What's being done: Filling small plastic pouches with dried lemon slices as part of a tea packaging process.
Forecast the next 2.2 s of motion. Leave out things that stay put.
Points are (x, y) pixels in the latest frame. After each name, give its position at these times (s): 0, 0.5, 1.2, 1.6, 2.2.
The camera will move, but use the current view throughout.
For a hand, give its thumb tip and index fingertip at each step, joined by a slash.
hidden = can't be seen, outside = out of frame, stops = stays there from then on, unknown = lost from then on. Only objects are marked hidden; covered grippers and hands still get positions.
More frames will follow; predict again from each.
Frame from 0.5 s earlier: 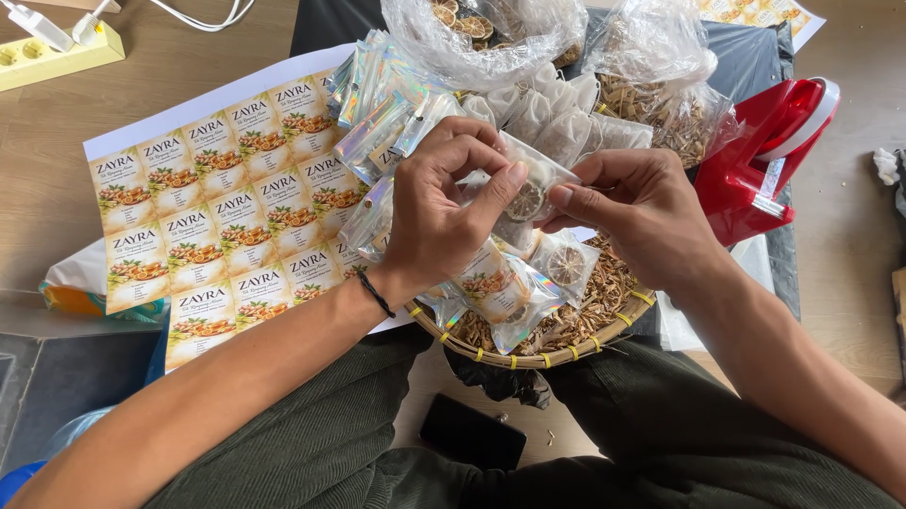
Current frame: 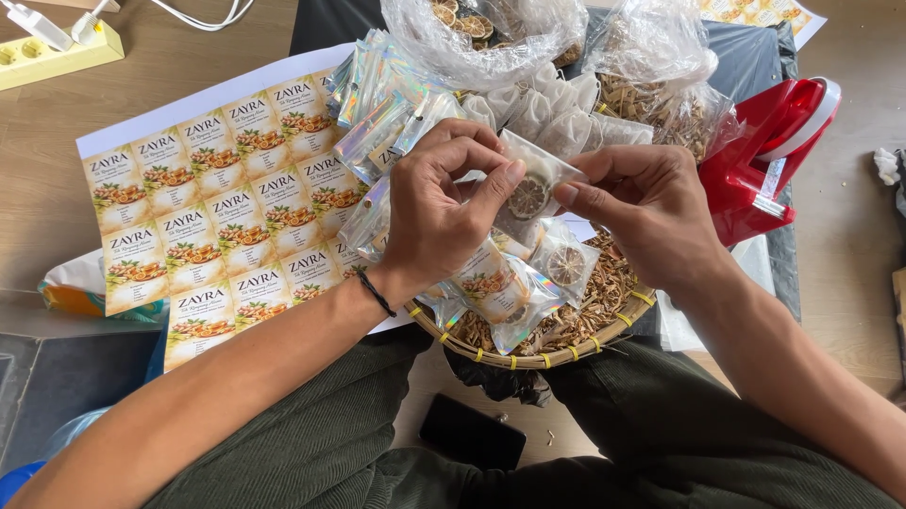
small clear pouch with dried lemon slice: (529, 189) (539, 188) (538, 197) (542, 192) (575, 200)
left hand: (522, 163)/(515, 175) (500, 149)/(492, 148) (522, 164)/(510, 181) (518, 159)/(517, 170) (506, 242)/(473, 163)
right hand: (552, 193)/(560, 198) (553, 183)/(570, 191) (579, 183)/(580, 183) (570, 168)/(567, 169) (598, 172)/(590, 178)

